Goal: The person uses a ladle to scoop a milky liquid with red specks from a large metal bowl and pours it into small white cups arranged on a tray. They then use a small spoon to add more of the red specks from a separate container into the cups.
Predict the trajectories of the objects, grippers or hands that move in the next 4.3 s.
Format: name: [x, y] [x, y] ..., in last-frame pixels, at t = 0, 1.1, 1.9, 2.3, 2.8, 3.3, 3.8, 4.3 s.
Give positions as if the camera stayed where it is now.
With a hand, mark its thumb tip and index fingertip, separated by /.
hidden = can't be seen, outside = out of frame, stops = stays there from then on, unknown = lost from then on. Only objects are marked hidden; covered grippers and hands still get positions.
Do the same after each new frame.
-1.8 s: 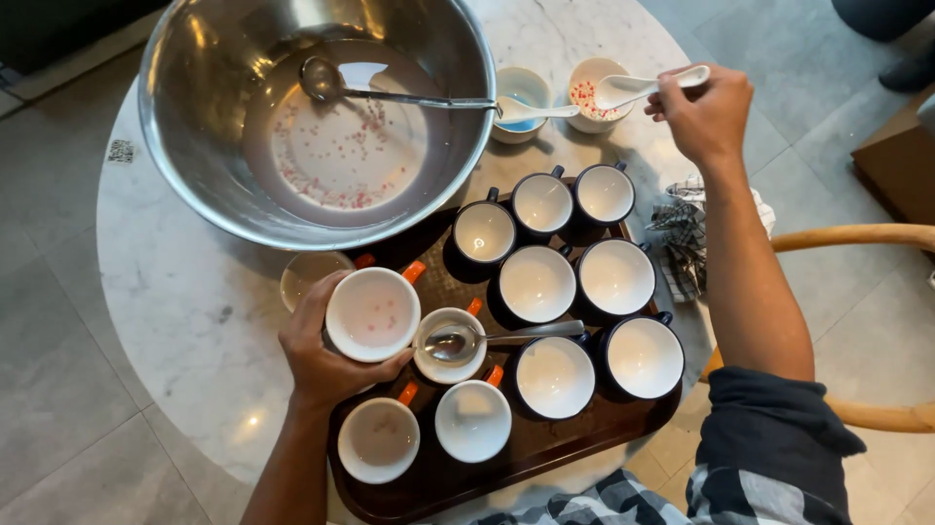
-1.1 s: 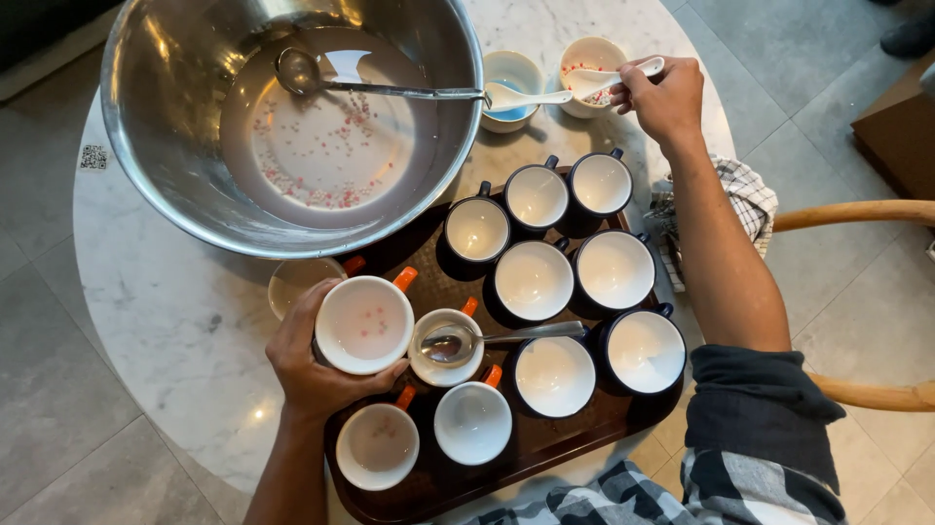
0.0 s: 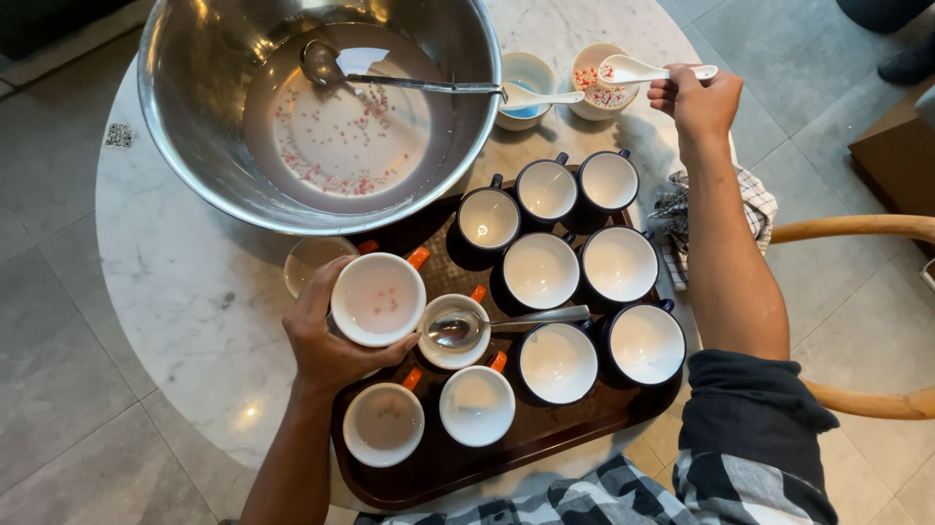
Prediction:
white ceramic soup spoon: [650, 71] [498, 247] [471, 260] [470, 259] [470, 262] [472, 260] [573, 175] [665, 70]
white cup with orange handle: [378, 299] [392, 314] [387, 324] [387, 325] [386, 326] [386, 324] [388, 315] [385, 306]
left hand: [420, 332]/[352, 263] [429, 349]/[368, 275] [424, 360]/[366, 285] [425, 362]/[366, 287] [425, 362]/[366, 287] [426, 362]/[365, 285] [427, 349]/[361, 280] [427, 338]/[359, 270]
right hand: [674, 69]/[661, 73] [514, 244]/[499, 244] [476, 264]/[461, 258] [478, 264]/[463, 256] [479, 271]/[459, 262] [480, 262]/[464, 261] [588, 174]/[574, 179] [687, 68]/[676, 70]

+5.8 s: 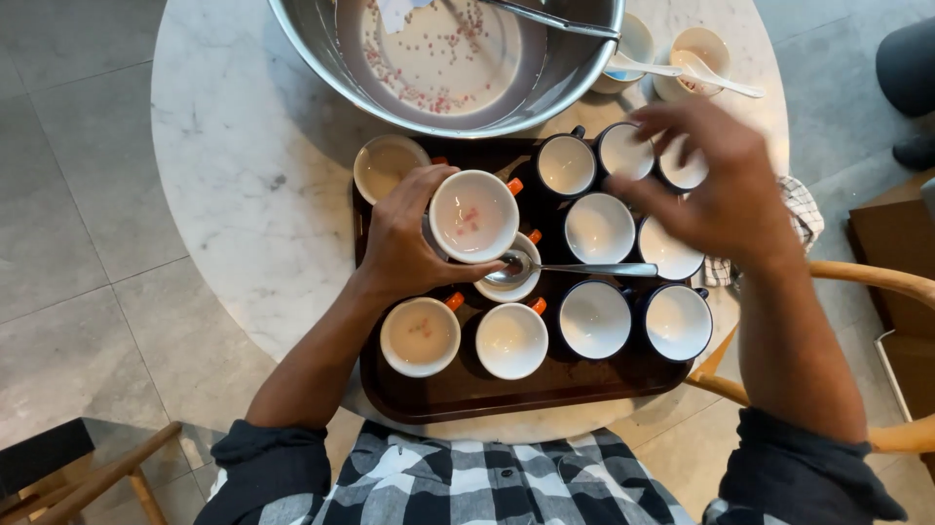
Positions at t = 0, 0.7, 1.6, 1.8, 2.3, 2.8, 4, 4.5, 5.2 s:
white cup with orange handle: [473, 216] [464, 215] [489, 190] [485, 190] [475, 184] [476, 185] stops
long metal spoon: [571, 268] [571, 268] [571, 268] [571, 268] [571, 268] [571, 268] [561, 270] [642, 286] [631, 274]
left hand: [503, 267]/[460, 173] [480, 256]/[442, 178] [329, 134]/[340, 147] [339, 131]/[344, 147] [345, 130]/[348, 143] [350, 132]/[353, 144] [485, 272]/[467, 227] [494, 300]/[499, 234] [474, 264]/[524, 219]
right hand: [608, 184]/[633, 124] [427, 263]/[474, 160] [455, 218]/[517, 163] [452, 217]/[514, 177] [441, 210]/[503, 175] [439, 209]/[505, 152] [583, 284]/[562, 272] [692, 308]/[669, 289] [677, 299]/[655, 276]

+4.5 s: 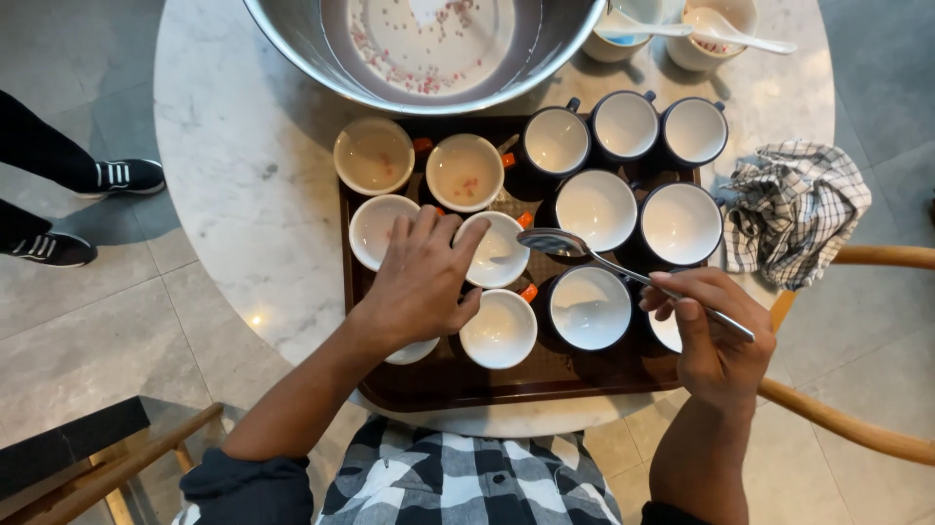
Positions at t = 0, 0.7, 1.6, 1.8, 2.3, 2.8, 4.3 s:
white cup with orange handle: [491, 249] [493, 251] [498, 249] [496, 251] [497, 251] [460, 245] [406, 173]
long metal spoon: [631, 274] [615, 281] [665, 285] [668, 286] [710, 268] [714, 223] outside
left hand: [481, 290]/[483, 220] [461, 253]/[512, 204] [467, 271]/[510, 213] [467, 281]/[506, 223] [476, 312]/[517, 212] [464, 315]/[484, 188] [393, 231]/[414, 114]
right hand: [682, 298]/[660, 277] [668, 288]/[646, 263] [733, 285]/[713, 264] [736, 289]/[715, 265] [776, 278]/[747, 260] [786, 246]/[755, 233] outside

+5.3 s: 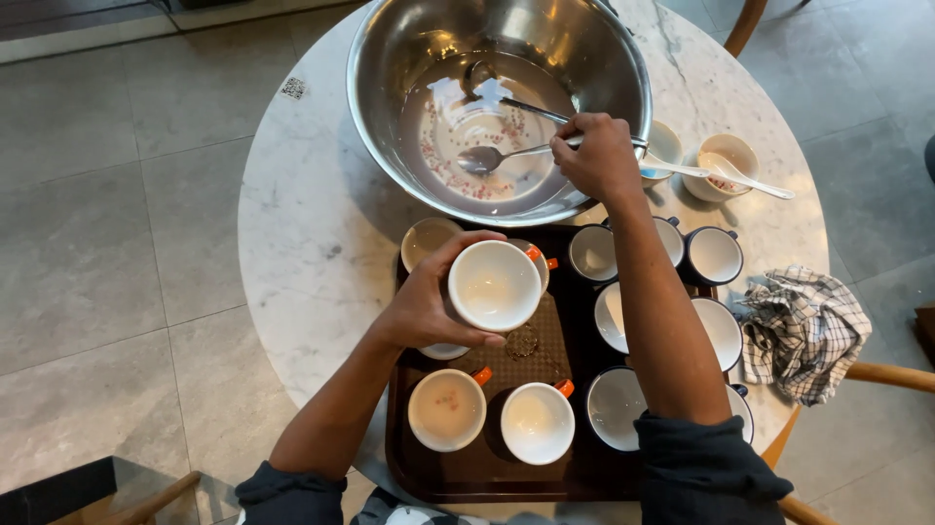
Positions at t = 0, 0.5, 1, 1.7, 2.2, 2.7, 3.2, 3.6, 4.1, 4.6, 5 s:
white cup with orange handle: [494, 286] [488, 277] [494, 280] [488, 272] [481, 268] [487, 272] [500, 284] [501, 283] [492, 276] [485, 263] [489, 265]
long metal spoon: [541, 147] [527, 149] [518, 153] [511, 150] [543, 132] [604, 210] [601, 254] [591, 272] [588, 303] [591, 146] [540, 115]
left hand: [499, 347]/[503, 236] [495, 329]/[492, 226] [501, 331]/[502, 227] [493, 323]/[492, 221] [495, 318]/[483, 223] [502, 325]/[489, 227] [511, 337]/[505, 233] [512, 337]/[506, 233] [506, 329]/[499, 226] [500, 317]/[482, 214] [500, 320]/[487, 214]
right hand: [554, 140]/[557, 138] [537, 146]/[541, 152] [537, 132]/[533, 155] [550, 115]/[538, 144] [601, 94]/[587, 128] [689, 160]/[667, 201] [673, 215]/[652, 258] [660, 257]/[638, 279] [647, 323]/[632, 307] [684, 119]/[648, 163] [573, 96]/[560, 137]

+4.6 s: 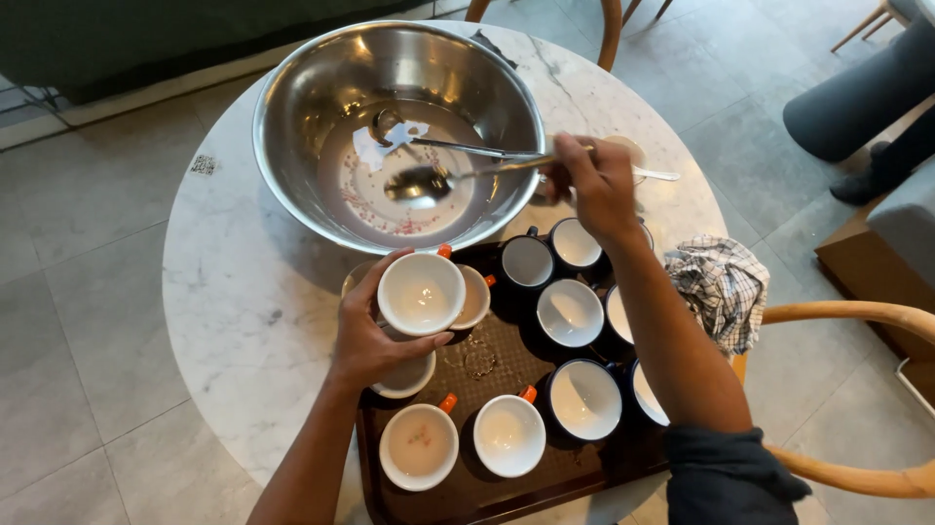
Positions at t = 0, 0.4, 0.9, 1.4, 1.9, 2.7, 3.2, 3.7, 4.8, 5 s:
white cup with orange handle: [421, 293] [425, 294] [427, 292] [426, 293] [427, 294] [421, 292] [426, 297] [436, 306] [429, 299] [430, 299]
long metal spoon: [492, 169] [445, 150] [444, 167] [431, 186] [427, 190] [447, 150] [512, 196] [523, 261] [500, 171] [456, 149]
left hand: [446, 340]/[409, 249] [447, 344]/[413, 248] [445, 339]/[413, 244] [445, 341]/[413, 245] [446, 339]/[413, 245] [445, 337]/[412, 252] [448, 347]/[416, 253] [459, 352]/[428, 256] [452, 348]/[421, 253] [451, 348]/[421, 252]
right hand: [562, 132]/[544, 174] [470, 128]/[468, 165] [464, 142]/[461, 172] [448, 159]/[449, 184] [445, 158]/[446, 187] [506, 113]/[492, 145] [578, 146]/[561, 185] [572, 212]/[565, 255] [578, 136]/[557, 180] [491, 118]/[484, 158]

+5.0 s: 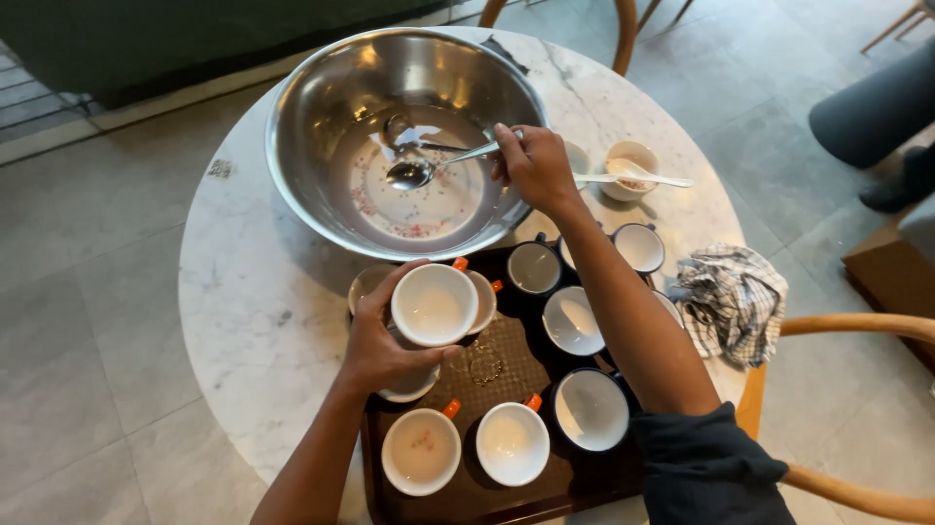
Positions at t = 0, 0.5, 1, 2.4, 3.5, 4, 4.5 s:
long metal spoon: [463, 155] [454, 163] [443, 183] [426, 183] [519, 251] [516, 274] [512, 292]
right hand: [499, 124]/[492, 164] [480, 135]/[470, 166] [467, 152]/[462, 176] [463, 146]/[464, 176] [576, 199]/[580, 233] [582, 231]/[580, 268] [578, 277]/[583, 288]

